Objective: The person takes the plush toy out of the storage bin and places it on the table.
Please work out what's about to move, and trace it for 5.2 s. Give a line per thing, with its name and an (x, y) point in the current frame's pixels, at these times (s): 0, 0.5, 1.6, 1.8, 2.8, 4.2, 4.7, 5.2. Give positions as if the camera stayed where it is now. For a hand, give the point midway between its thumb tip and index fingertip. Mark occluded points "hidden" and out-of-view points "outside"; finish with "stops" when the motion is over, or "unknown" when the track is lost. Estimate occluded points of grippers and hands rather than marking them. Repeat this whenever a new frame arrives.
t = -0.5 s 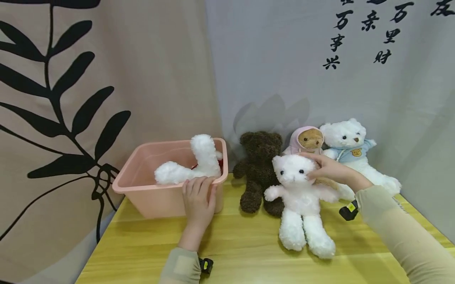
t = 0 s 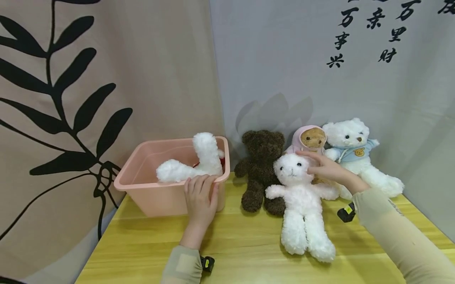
white teddy bear in red hoodie: (204, 167) (204, 167) (184, 161) (177, 135) (198, 153) (198, 165) (192, 153) (214, 122)
right hand: (297, 161) (257, 146) (194, 150) (188, 143) (199, 154) (189, 148) (186, 129) (217, 92)

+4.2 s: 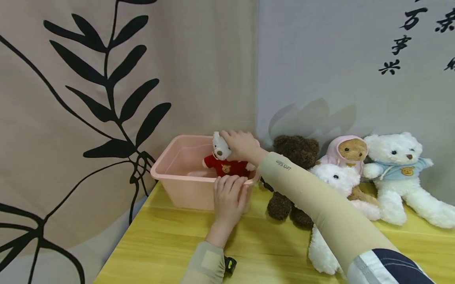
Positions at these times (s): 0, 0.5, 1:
white teddy bear in red hoodie: (227, 165) (224, 153) (250, 124)
right hand: (219, 146) (220, 128) (256, 93)

